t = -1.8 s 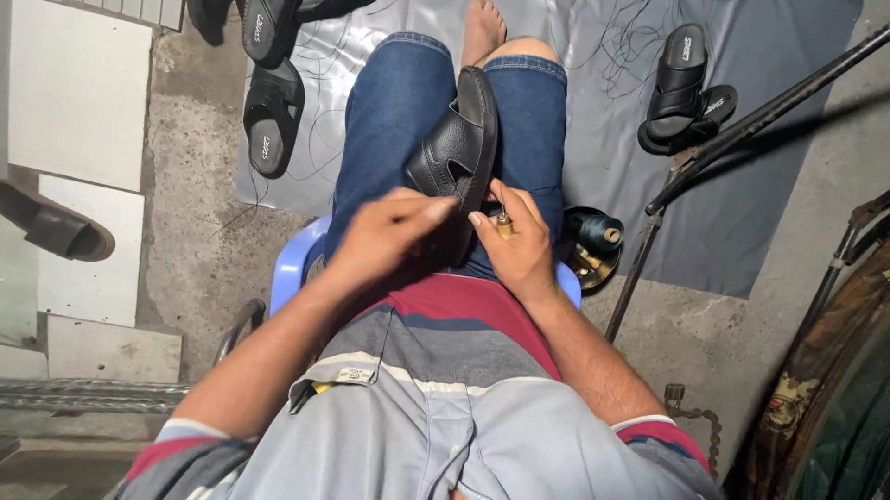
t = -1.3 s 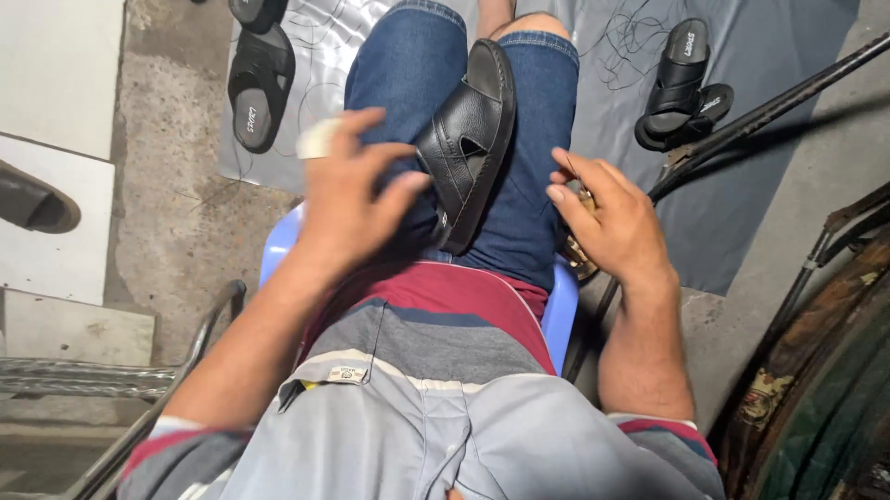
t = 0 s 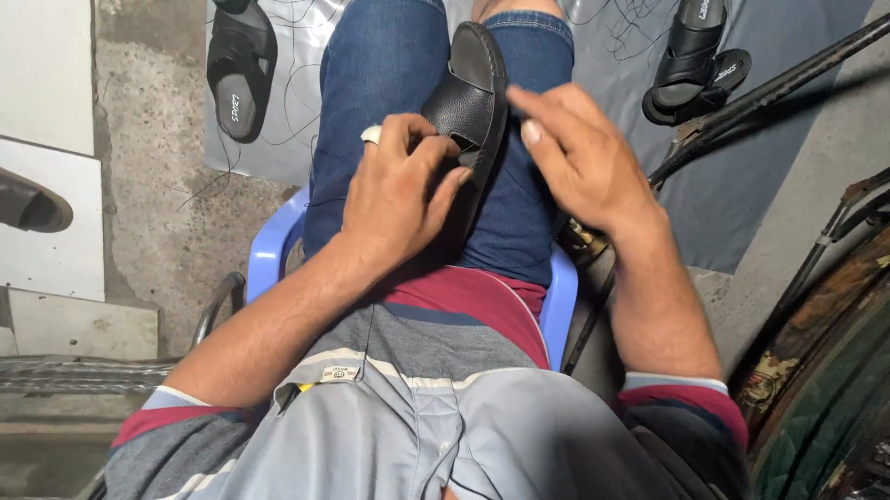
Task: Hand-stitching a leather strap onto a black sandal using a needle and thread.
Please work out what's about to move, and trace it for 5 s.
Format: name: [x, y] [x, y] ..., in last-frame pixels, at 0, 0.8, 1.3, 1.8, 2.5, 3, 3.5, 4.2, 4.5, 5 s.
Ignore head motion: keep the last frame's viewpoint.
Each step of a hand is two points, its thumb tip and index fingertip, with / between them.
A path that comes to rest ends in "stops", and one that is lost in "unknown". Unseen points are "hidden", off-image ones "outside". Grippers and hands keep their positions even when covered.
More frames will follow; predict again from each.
left hand: [463, 172]/[449, 152] [473, 153]/[475, 144] [477, 155]/[479, 151] [485, 157]/[490, 151] [483, 159]/[489, 149] [448, 168]/[454, 159] [454, 186]/[462, 186] [460, 171]/[455, 147] [456, 160]/[430, 145] [468, 173]/[475, 117]
right hand: [533, 129]/[513, 90] [526, 158]/[506, 141] [528, 157]/[502, 141] [528, 164]/[505, 139] [523, 149]/[498, 138] [505, 146]/[497, 135] [507, 146]/[499, 132] [510, 145]/[501, 134] [513, 143]/[503, 132] [531, 159]/[502, 135]

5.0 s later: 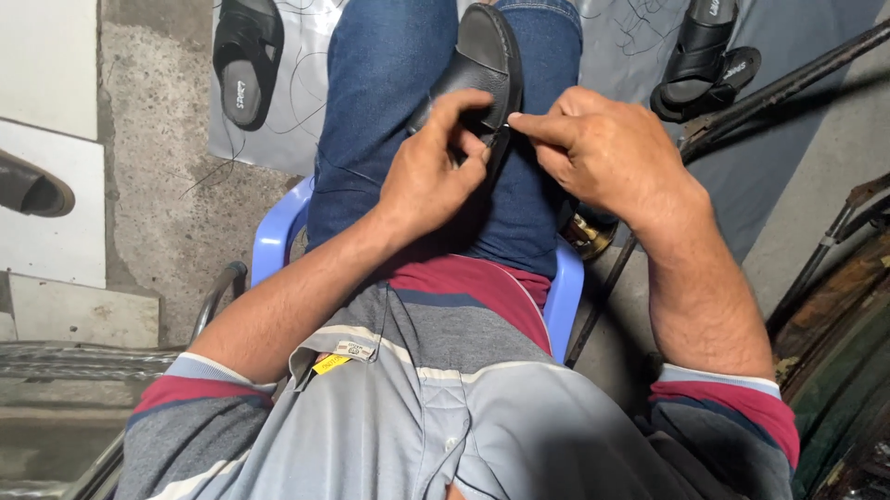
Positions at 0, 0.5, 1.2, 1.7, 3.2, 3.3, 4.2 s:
brass-handled stitching awl: [509, 125] hidden hidden [508, 129] hidden [851, 118] [564, 133]
black sewing thread: hidden hidden hidden hidden hidden [536, 128] [512, 131]
left hand: [479, 159]/[488, 102] [483, 152]/[462, 140] [464, 142]/[443, 124] [478, 145]/[488, 109] [459, 187]/[464, 178] [458, 180]/[464, 140] [472, 159]/[459, 132]
right hand: [543, 146]/[514, 121] [524, 140]/[513, 122] [517, 132]/[514, 120] [536, 149]/[510, 126] unknown

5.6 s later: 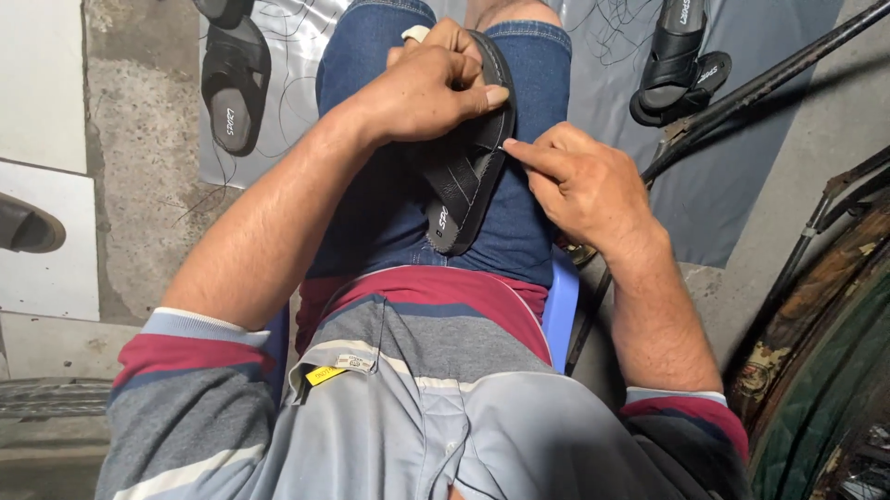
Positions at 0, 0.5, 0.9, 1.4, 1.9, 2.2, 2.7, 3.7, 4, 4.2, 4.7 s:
black leather sandal: [466, 153] [466, 155] [466, 148] [467, 145] [466, 147] [465, 152] [462, 157] [487, 119] [485, 120] stops
left hand: [507, 95]/[457, 108] [509, 91]/[460, 108] [507, 85]/[461, 105] [515, 103]/[482, 110] [511, 101]/[479, 113] [513, 96]/[461, 106] [515, 95]/[473, 110] [481, 205]/[488, 205] [480, 169]/[483, 152] [466, 156]/[445, 138] [489, 159]/[469, 146]
right hand: [540, 168]/[507, 145] [542, 161]/[509, 139] [540, 156]/[505, 133] [538, 152]/[508, 130] [540, 150]/[508, 129] [524, 154]/[506, 130] [505, 139]/[512, 131] [525, 134]/[508, 131] [528, 132]/[511, 129] [529, 128]/[508, 127] [518, 135]/[504, 126]

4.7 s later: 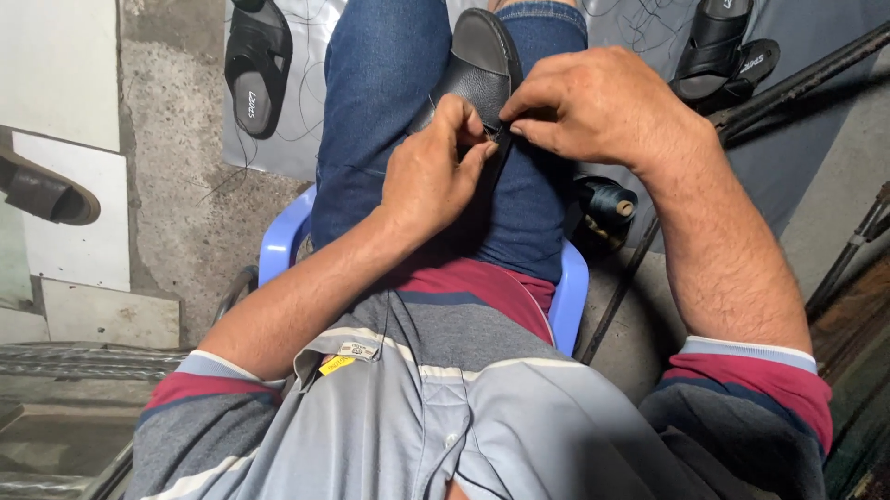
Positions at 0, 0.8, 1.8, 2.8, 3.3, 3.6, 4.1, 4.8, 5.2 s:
black leather sandal: [477, 106] [478, 102] [460, 114] [461, 126] [460, 130] [460, 130] [472, 120] stops
brass-handled stitching awl: hidden hidden outside [550, 140] [561, 166] [539, 150] [499, 123] stops
black sewing thread: hidden [535, 138] [553, 119] [501, 134] hidden hidden hidden hidden hidden
left hand: [490, 147]/[469, 133] [501, 165]/[501, 98] [460, 202]/[465, 188] [452, 186]/[439, 160] [337, 170]/[358, 156] [372, 139]/[353, 77] [481, 161]/[479, 68] [486, 151]/[483, 48] [493, 152]/[492, 48]
right hand: [520, 123]/[507, 114] [612, 151]/[561, 116] outside [514, 129]/[509, 123] [525, 163]/[520, 154] [570, 158]/[551, 119] [537, 134]/[505, 117] [543, 132]/[504, 115] [537, 139]/[509, 117]

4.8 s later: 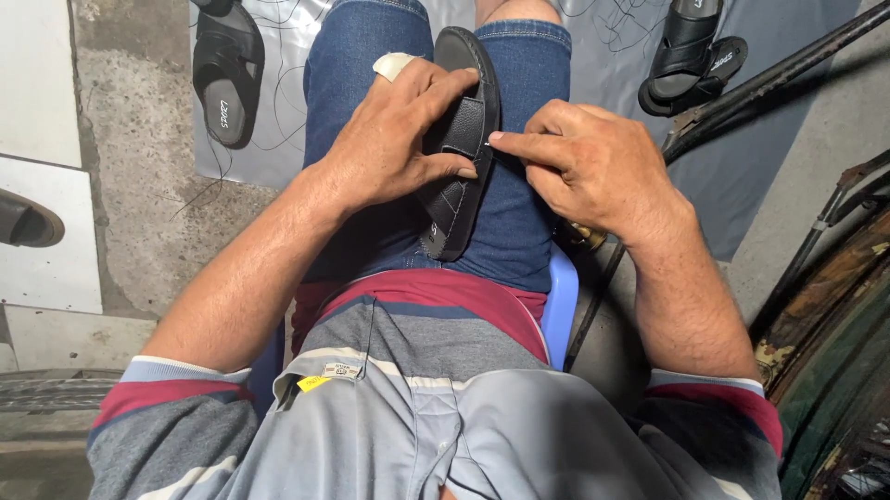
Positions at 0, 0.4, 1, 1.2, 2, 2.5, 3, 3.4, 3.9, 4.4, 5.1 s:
black leather sandal: [462, 139] [466, 139] [472, 144] [470, 142] [453, 146] [461, 134] [460, 135] [461, 137] [466, 141] [470, 127] [474, 125]
brass-handled stitching awl: [491, 143] [495, 141] [498, 145] [497, 142] hidden hidden hidden hidden hidden hidden [578, 157]
left hand: [478, 174]/[472, 73] [485, 174]/[481, 73] [498, 179]/[487, 76] [503, 178]/[487, 75] [399, 206]/[407, 184] [463, 194]/[469, 186] [460, 168]/[431, 147] [468, 160]/[439, 151] [457, 167]/[452, 141] [508, 178]/[506, 128] [486, 151]/[486, 139]
right hand: [534, 153]/[496, 139] [529, 160]/[500, 138] [529, 149]/[502, 141] [524, 147]/[503, 139] [510, 154]/[499, 137] [512, 145]/[503, 133] [506, 138]/[513, 130] [498, 136]/[507, 131] [527, 174]/[503, 145] [580, 172]/[530, 136] [532, 169]/[535, 112]

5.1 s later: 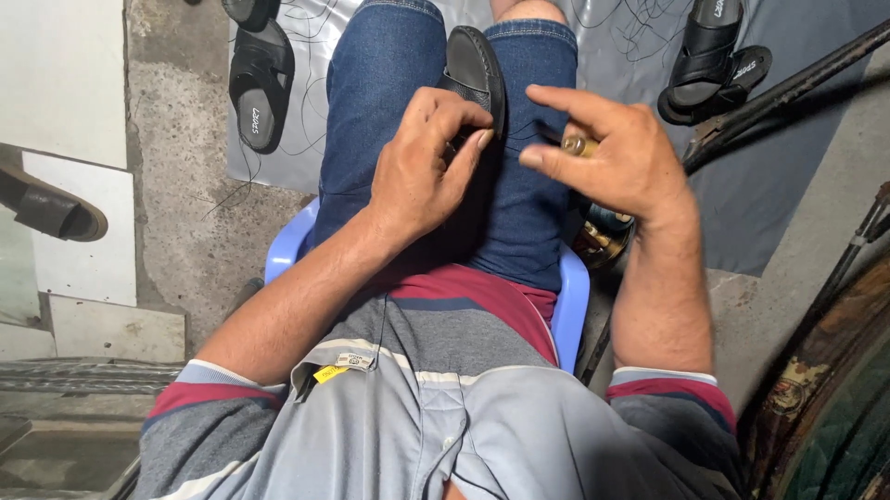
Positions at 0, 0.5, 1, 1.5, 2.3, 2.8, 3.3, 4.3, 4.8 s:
black leather sandal: [473, 111] [471, 118] [466, 122] [454, 139] [448, 138] [451, 149] outside [274, 66] [290, 61]
brass-handled stitching awl: [576, 143] [539, 150] [669, 111] [532, 154] [528, 158] [542, 66] outside [512, 199] [415, 353]
black sewing thread: [512, 143] [495, 150] [549, 149] [494, 144] [471, 145] hidden hidden hidden hidden
left hand: [484, 135]/[485, 123] [481, 140]/[493, 131] [461, 184]/[469, 179] [413, 181]/[414, 164] [440, 171]/[444, 151] [317, 175]/[331, 217] [258, 199]/[249, 186] [311, 147]/[286, 84] [202, 100]/[240, 96]
right hand: [530, 154]/[534, 101] [504, 158]/[507, 160] [685, 115]/[678, 106] [504, 144]/[507, 127] [488, 143]/[485, 137] [495, 62]/[511, 33] outside [461, 190]/[498, 105] [385, 319]/[377, 284]

